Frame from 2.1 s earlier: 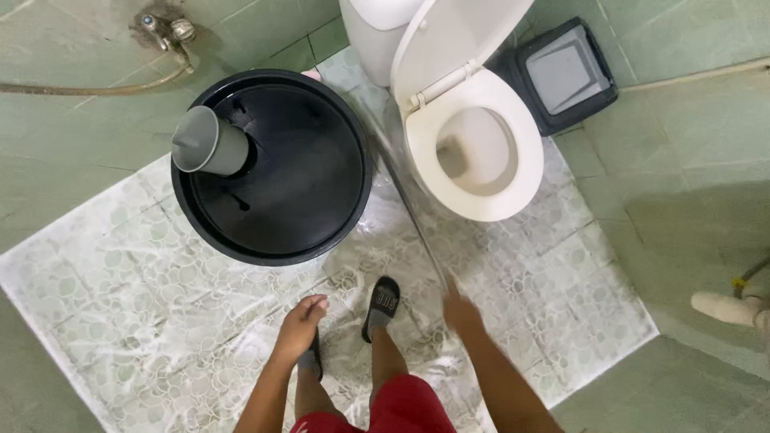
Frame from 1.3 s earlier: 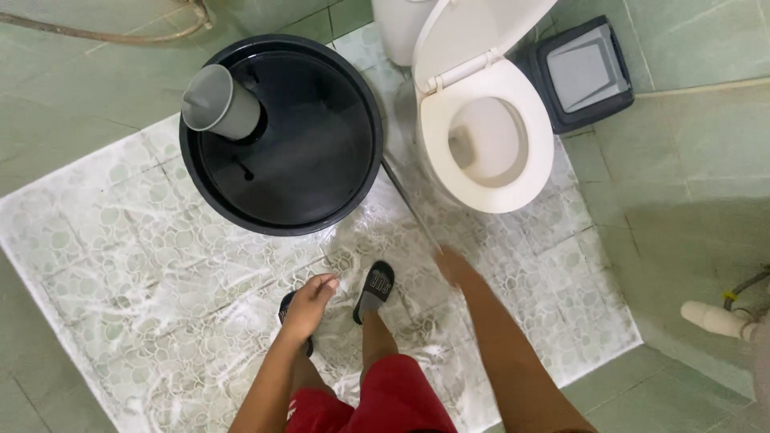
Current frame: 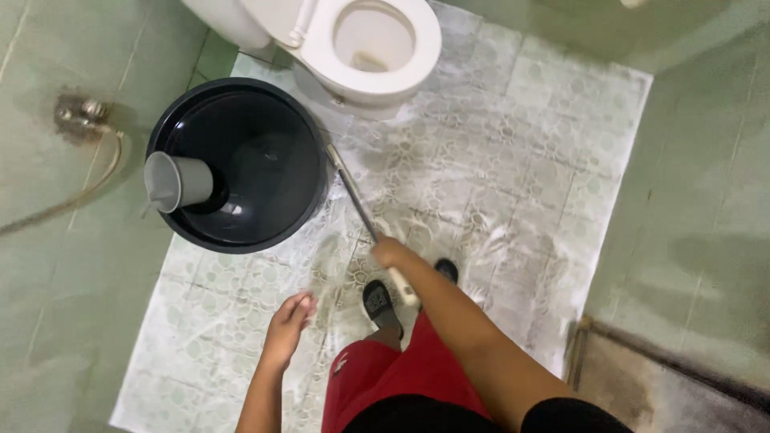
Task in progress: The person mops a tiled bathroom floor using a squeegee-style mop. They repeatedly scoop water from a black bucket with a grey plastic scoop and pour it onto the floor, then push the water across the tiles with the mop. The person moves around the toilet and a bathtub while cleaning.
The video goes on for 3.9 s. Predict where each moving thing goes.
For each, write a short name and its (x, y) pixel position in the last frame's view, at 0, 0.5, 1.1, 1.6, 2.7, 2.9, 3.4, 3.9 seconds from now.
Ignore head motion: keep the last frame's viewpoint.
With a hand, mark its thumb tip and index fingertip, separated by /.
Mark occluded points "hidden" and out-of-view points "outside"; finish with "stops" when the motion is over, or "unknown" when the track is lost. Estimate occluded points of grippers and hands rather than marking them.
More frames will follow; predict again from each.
long-handled squeegee mop: (361, 210) (448, 237) (585, 335) (465, 266) (391, 300) (385, 312) (572, 370) (428, 346)
left hand: (304, 304)/(310, 297) (360, 280)/(361, 275) (455, 312)/(453, 303) (332, 333)/(335, 323) (323, 332)/(330, 326) (356, 329)/(360, 319) (442, 360)/(440, 351) (410, 366)/(408, 356)
right hand: (381, 256)/(379, 231) (454, 274)/(460, 266) (564, 371)/(564, 374) (447, 306)/(456, 299) (389, 353)/(400, 324) (386, 363)/(390, 337) (554, 401)/(566, 389) (439, 391)/(446, 370)

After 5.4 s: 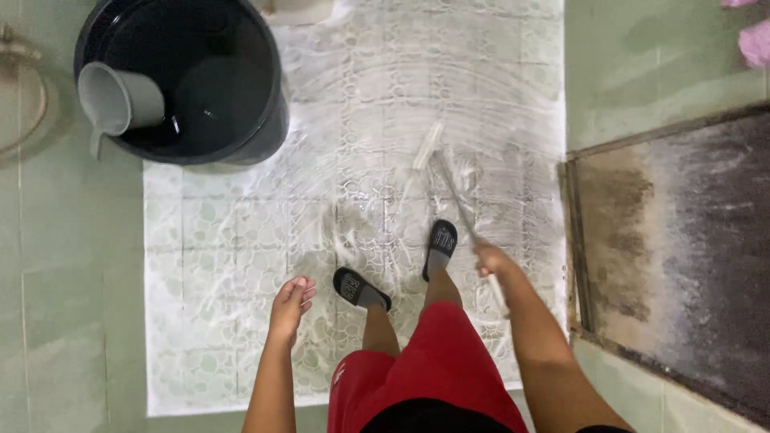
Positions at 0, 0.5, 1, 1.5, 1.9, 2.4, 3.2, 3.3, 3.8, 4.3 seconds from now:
long-handled squeegee mop: (461, 212) (384, 243) (527, 231) (526, 241) (376, 311) (518, 305) (449, 327) (499, 327) (463, 333) (532, 313)
left hand: (301, 283)/(308, 279) (340, 278)/(344, 275) (466, 265)/(461, 261) (470, 276)/(464, 271) (383, 328)/(383, 322) (358, 323)/(360, 315) (363, 365)/(363, 357) (385, 355)/(384, 347) (420, 378)/(416, 370) (452, 364)/(447, 355)
right hand: (474, 248)/(476, 243) (405, 291)/(397, 265) (528, 269)/(530, 263) (531, 289)/(531, 269) (398, 340)/(397, 320) (509, 337)/(515, 325) (472, 381)/(469, 365) (519, 365)/(518, 360) (481, 400)/(479, 379) (538, 353)/(537, 342)

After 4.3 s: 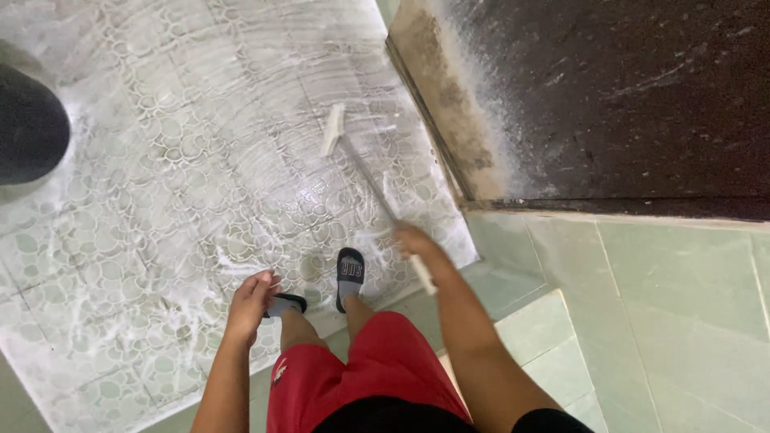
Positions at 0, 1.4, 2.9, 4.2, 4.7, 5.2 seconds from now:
long-handled squeegee mop: (378, 197) (129, 383) (63, 316) outside (43, 271) (35, 315)
left hand: (265, 275)/(270, 270) outside (41, 427)/(72, 409) outside outside outside/(63, 430)
right hand: (392, 232)/(399, 224) (162, 379)/(176, 354) (102, 294)/(105, 288) outside/(82, 416) (75, 280)/(76, 258) (69, 309)/(80, 301)

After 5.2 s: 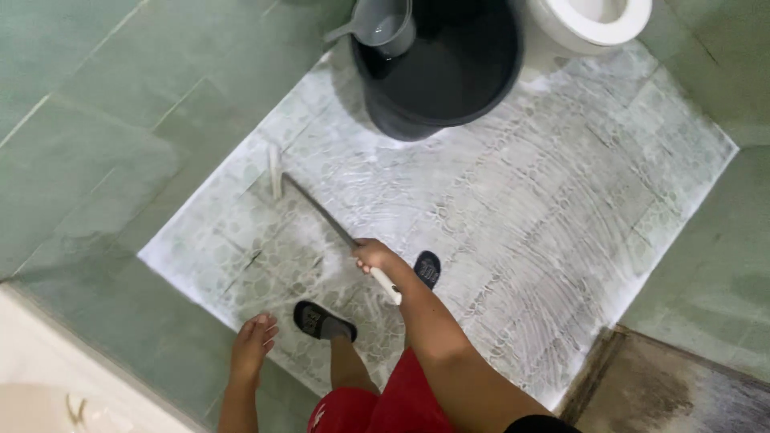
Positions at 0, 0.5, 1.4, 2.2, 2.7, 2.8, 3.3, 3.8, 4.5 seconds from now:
long-handled squeegee mop: (334, 225) (520, 222) (571, 232) (570, 195) (554, 133) (584, 139) (650, 176) (610, 127) (603, 99)
left hand: (263, 319)/(271, 315) (418, 236)/(413, 237) (454, 173)/(448, 179) (468, 108)/(460, 116) (514, 113)/(499, 121) (536, 114)/(520, 122) (552, 108)/(538, 116) (576, 116)/(560, 123) (548, 138)/(536, 147)
right hand: (356, 254)/(353, 246) (520, 257)/(523, 248) (549, 249)/(556, 250) (549, 212)/(557, 215) (567, 158)/(561, 160) (595, 162)/(586, 165) (654, 201)/(644, 202) (602, 149)/(598, 149) (599, 124)/(592, 120)

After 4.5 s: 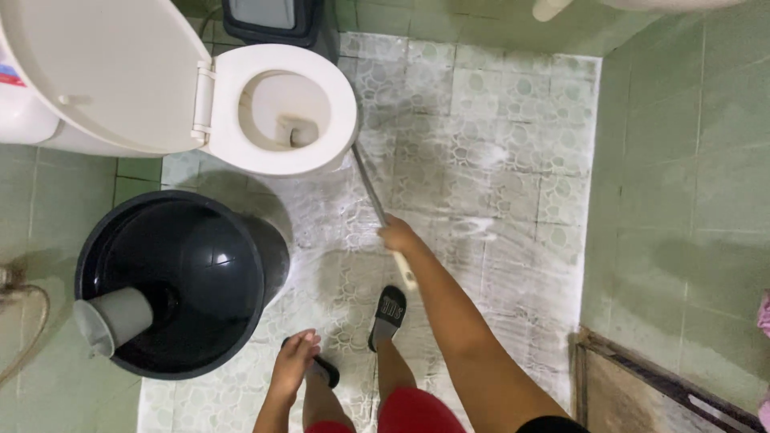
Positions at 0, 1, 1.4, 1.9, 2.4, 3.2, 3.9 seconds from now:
long-handled squeegee mop: (374, 201) (428, 276) (325, 322) (395, 337) (408, 336) (452, 330) (480, 308)
left hand: (308, 337)/(316, 333) (306, 342)/(316, 337) (226, 383)/(242, 374) (223, 390)/(237, 379) (324, 362)/(328, 355) (413, 362)/(410, 353) (320, 366)/(325, 358)
right hand: (383, 235)/(382, 221) (421, 334)/(432, 315) (331, 366)/(342, 345) (389, 390)/(397, 359) (418, 389)/(422, 375) (461, 386)/(465, 362) (475, 346)/(481, 335)

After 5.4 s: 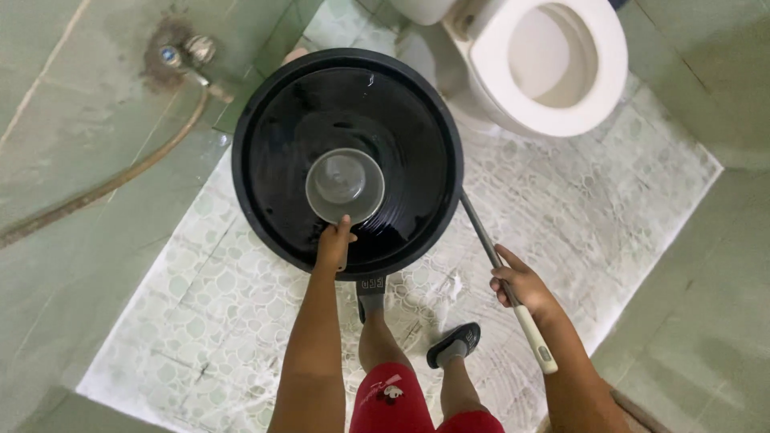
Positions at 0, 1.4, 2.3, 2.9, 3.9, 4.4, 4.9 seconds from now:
long-handled squeegee mop: (487, 247) (590, 337) (654, 378) (675, 376) (553, 292) (495, 276) (524, 299)
grey plastic water scoop: (344, 186) (463, 195) (628, 239) (673, 179) (378, 150) (316, 178) (353, 177)
left hand: (346, 219)/(349, 232) (503, 247)/(499, 249) (692, 291)/(689, 292) (685, 244)/(683, 233) (428, 222)/(417, 219) (354, 219)/(338, 212) (389, 252)/(385, 247)
right hand: (495, 272)/(500, 249) (578, 375)/(577, 361) (641, 417)/(637, 401) (662, 419)/(656, 400) (564, 339)/(553, 317) (501, 343)/(501, 314) (521, 361)/(517, 339)

